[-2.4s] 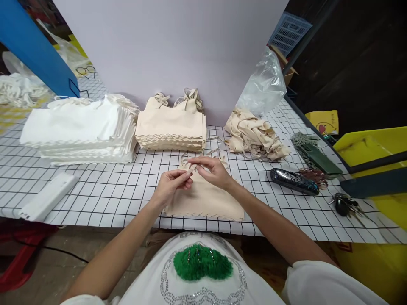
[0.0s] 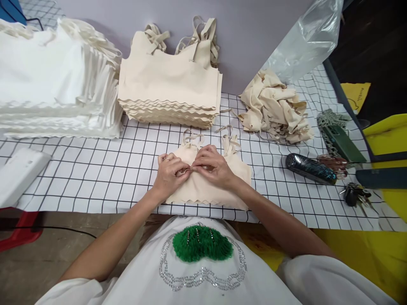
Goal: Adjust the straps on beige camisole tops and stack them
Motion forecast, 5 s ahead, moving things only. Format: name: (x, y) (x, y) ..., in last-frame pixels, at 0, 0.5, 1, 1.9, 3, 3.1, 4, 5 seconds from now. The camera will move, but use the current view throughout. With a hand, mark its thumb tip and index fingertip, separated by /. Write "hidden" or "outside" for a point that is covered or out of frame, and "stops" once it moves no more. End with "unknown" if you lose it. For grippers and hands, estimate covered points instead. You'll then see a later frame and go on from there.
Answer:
beige camisole top: (203, 185) (203, 186) (209, 180) (208, 178) (220, 185) (218, 185) (230, 197) (215, 185)
left hand: (191, 168)/(189, 172) (192, 168)/(190, 172) (186, 164)/(184, 161) (205, 166)/(211, 156) (263, 135)/(253, 136) (264, 127)/(252, 131) (263, 149)/(252, 162) (222, 171)/(217, 167)
right hand: (192, 165)/(191, 169) (198, 165)/(198, 173) (188, 137)/(183, 135) (235, 138)/(241, 144) (235, 150)/(235, 151) (234, 154)/(235, 155) (260, 152)/(250, 152) (237, 163)/(235, 165)

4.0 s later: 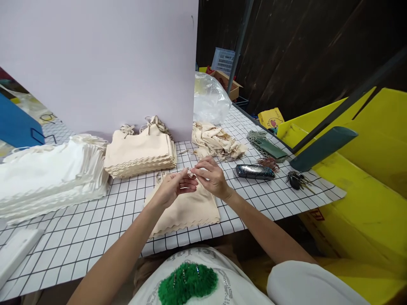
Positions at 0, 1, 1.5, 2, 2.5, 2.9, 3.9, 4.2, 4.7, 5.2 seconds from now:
left hand: (189, 170)/(194, 180) (191, 196)/(187, 195) (189, 195)/(188, 198) (189, 194)/(188, 198) (189, 195)/(189, 198) (189, 195)/(189, 198) (190, 195)/(187, 200) (191, 195)/(189, 197) (188, 193)/(189, 195) (186, 197)/(185, 184)
right hand: (195, 172)/(189, 174) (192, 185)/(192, 187) (189, 190)/(189, 192) (189, 190)/(188, 193) (188, 191)/(187, 194) (188, 191)/(187, 193) (191, 191)/(190, 197) (193, 190)/(194, 197) (196, 188)/(198, 191) (196, 167)/(191, 167)

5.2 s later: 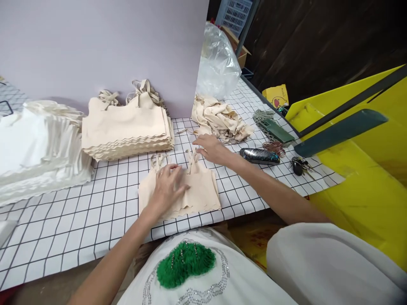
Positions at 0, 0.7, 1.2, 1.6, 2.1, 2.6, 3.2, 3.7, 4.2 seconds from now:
beige camisole top: hidden hidden hidden hidden hidden hidden (216, 99) (288, 133) (206, 174)
left hand: (185, 182)/(185, 168) (178, 198)/(180, 181) (192, 195)/(192, 180) (194, 195)/(192, 180) (193, 196)/(193, 180) (190, 196)/(196, 188) (178, 194)/(186, 190) (253, 166)/(246, 126) (197, 151)/(212, 151)
right hand: (197, 149)/(191, 148) (205, 189)/(198, 181) (186, 170)/(189, 172) (192, 168)/(195, 172) (195, 175)/(187, 170) (217, 163)/(212, 156) (262, 55)/(257, 69) unknown

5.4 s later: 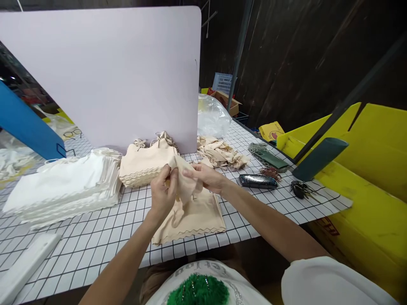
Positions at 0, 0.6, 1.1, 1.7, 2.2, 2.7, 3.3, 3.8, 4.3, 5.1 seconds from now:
beige camisole top: (184, 180) (187, 184) (185, 179) (167, 181) (169, 165) (177, 141) (187, 203) (187, 209) (188, 213) (188, 215)
left hand: (177, 171)/(176, 181) (178, 162)/(173, 170) (168, 158)/(162, 165) (169, 174)/(157, 177) (146, 168)/(142, 165) (145, 130)/(138, 127) (155, 212)/(165, 210) (156, 204)/(162, 201) (172, 190)/(169, 192) (171, 190)/(170, 191)
right hand: (183, 171)/(185, 173) (190, 169)/(194, 165) (199, 156)/(200, 160) (180, 167)/(185, 167) (193, 134)/(197, 136) (208, 122)/(214, 120) (218, 200)/(216, 205) (212, 207)/(210, 208) (180, 189)/(177, 193) (172, 191)/(174, 192)

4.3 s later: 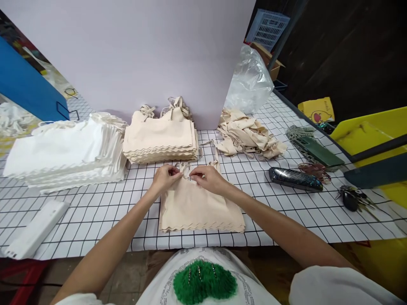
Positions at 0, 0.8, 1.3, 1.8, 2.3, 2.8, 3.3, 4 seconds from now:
beige camisole top: (200, 203) (201, 205) (201, 206) (201, 205) (200, 210) (199, 210) (201, 207) (201, 212)
left hand: (182, 174)/(179, 175) (181, 173)/(181, 174) (181, 172)/(181, 173) (181, 178)/(181, 180) (177, 179)/(185, 181) (185, 189)/(181, 185) (183, 198)/(179, 194) (185, 199)/(182, 200)
right hand: (192, 176)/(189, 180) (183, 177)/(186, 177) (185, 176)/(188, 178) (191, 157)/(193, 158) (190, 176)/(181, 176) (182, 190)/(178, 187) (189, 183)/(188, 185) (186, 190)/(186, 196)

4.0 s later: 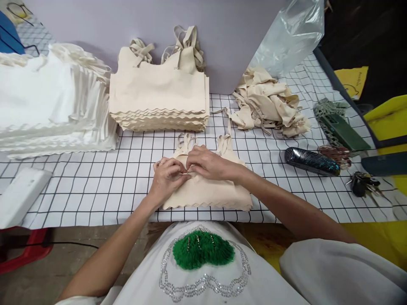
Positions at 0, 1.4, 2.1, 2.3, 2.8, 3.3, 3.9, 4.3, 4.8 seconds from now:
beige camisole top: (205, 188) (205, 183) (205, 180) (205, 180) (207, 182) (207, 181) (217, 193) stops
left hand: (190, 175)/(186, 177) (186, 178)/(181, 176) (194, 193)/(198, 171) (190, 195)/(192, 172) (223, 159)/(225, 156) (225, 142)/(226, 141) (243, 146)/(240, 164) (241, 170)/(233, 173) (239, 174)/(228, 174)
right hand: (191, 166)/(191, 173) (179, 152)/(181, 152) (216, 194)/(209, 171) (230, 203)/(229, 177) (229, 136)/(231, 140) (232, 124)/(228, 126) (248, 148)/(241, 153) (258, 147)/(253, 148) (235, 170)/(228, 166)

